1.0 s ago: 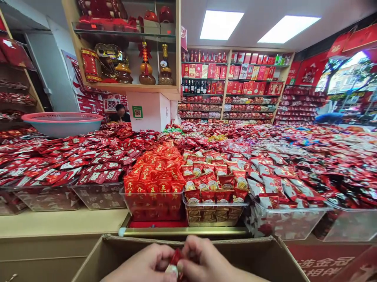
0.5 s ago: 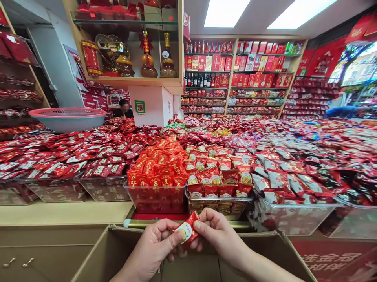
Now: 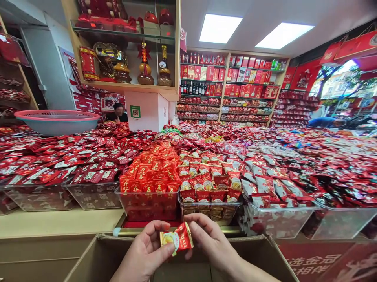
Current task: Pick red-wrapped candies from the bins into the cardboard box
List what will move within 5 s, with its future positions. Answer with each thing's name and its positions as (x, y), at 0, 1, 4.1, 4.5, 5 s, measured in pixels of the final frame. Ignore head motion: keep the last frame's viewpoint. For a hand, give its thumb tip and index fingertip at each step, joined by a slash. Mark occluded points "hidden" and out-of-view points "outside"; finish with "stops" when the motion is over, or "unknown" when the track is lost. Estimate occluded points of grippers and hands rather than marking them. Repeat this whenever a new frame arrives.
red and gold wrapped candy: (177, 239) (178, 249) hidden hidden hidden
red and gold wrapped candy: hidden hidden (144, 278) (185, 254) (185, 245)
left hand: (177, 243)/(171, 231) (167, 231)/(175, 242) (151, 280)/(153, 278) (182, 246)/(183, 245) (188, 252)/(192, 241)
right hand: (189, 230)/(183, 223) (184, 238)/(185, 245) (200, 177)/(198, 177) (180, 264)/(181, 253) (187, 240)/(194, 244)

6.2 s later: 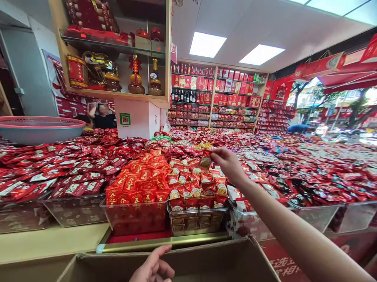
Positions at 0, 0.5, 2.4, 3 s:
red and gold wrapped candy: (206, 161) (209, 167) hidden hidden
right hand: (210, 156)/(209, 156) (208, 161)/(208, 162) (193, 173)/(191, 173) (201, 170)/(200, 172)

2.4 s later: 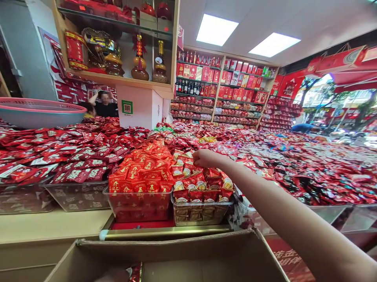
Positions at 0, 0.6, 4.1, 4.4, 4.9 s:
right hand: (198, 166)/(195, 166) (208, 164)/(206, 165) (214, 167)/(211, 167) (202, 164)/(203, 165) (209, 163)/(209, 164)

